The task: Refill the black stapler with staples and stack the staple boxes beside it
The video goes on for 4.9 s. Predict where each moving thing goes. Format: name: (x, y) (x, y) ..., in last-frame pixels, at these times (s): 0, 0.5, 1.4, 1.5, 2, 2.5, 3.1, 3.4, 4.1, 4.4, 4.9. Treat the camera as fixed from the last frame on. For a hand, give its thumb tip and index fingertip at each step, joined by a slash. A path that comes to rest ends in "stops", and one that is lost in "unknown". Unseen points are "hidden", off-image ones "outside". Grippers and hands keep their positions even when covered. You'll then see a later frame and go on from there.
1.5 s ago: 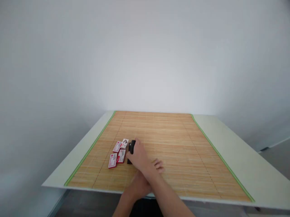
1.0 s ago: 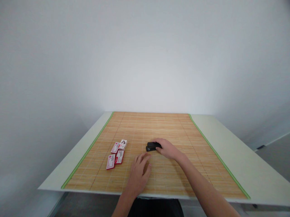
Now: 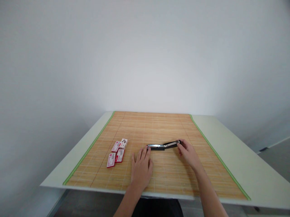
black stapler: (164, 146) (163, 146) (163, 146) (163, 146) (163, 146) (163, 146) (163, 146) (163, 146) (163, 146) (164, 146) (166, 156)
red and white staple box: (120, 156) (119, 155) (156, 166) (156, 166) (159, 165) (150, 165) (156, 166) (158, 166) stops
strip of metal staples: hidden hidden hidden hidden hidden hidden (159, 163) (158, 165) (158, 165) (156, 165) (154, 155)
left hand: (150, 160)/(152, 148) (123, 156)/(119, 152) (154, 171)/(159, 163) (154, 171)/(158, 162) (148, 170)/(148, 163) (149, 171)/(149, 163) (149, 172)/(149, 163) (147, 172)/(148, 161) (149, 161)/(148, 154) (149, 151)/(148, 144) (152, 161)/(151, 154)

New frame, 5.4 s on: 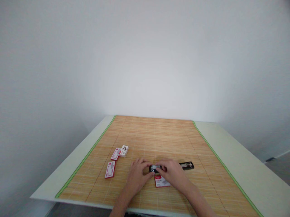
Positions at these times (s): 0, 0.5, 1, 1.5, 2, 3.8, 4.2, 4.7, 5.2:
black stapler: (171, 168) (171, 167) (171, 168) (157, 167) (169, 170) (164, 171) stops
red and white staple box: (162, 182) (162, 182) (162, 182) (162, 182) (164, 182) (157, 177) (157, 177) hidden hidden
red and white staple box: (110, 169) (110, 169) (110, 169) (110, 169) (110, 169) (111, 170) (150, 172) (157, 176) (157, 177)
left hand: (155, 173)/(154, 166) (154, 173)/(154, 166) (154, 173)/(154, 166) (155, 173)/(154, 167) (158, 179)/(159, 166) (114, 179)/(112, 161) (153, 184)/(151, 165) (162, 191)/(161, 170) (140, 168)/(137, 151)
right hand: (158, 168)/(156, 168) (161, 171)/(159, 172) (186, 167)/(185, 158) (156, 171)/(156, 166) (166, 164)/(164, 155) (176, 166)/(173, 158) (169, 169)/(168, 159) (168, 173)/(165, 163) (172, 171)/(170, 159)

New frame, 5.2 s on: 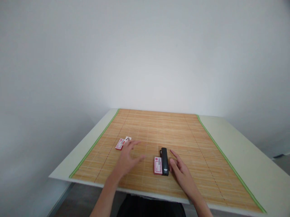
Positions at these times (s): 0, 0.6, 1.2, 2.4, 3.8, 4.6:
black stapler: (164, 162) (164, 162) (164, 161) (164, 162) (173, 160) (206, 159)
red and white staple box: (120, 144) (127, 156) (158, 165) (158, 165) (168, 165) hidden
small white staple box: (128, 139) (128, 139) (128, 139) (152, 149) (166, 151) hidden
left hand: (142, 156)/(139, 142) (128, 163)/(129, 149) (160, 177)/(160, 160) (153, 145)/(152, 145) (167, 163)/(165, 153) unknown
right hand: (172, 160)/(171, 150) (172, 160)/(170, 151) (167, 164)/(166, 154) (169, 162)/(166, 155) (173, 175)/(174, 159) (207, 174)/(206, 160)

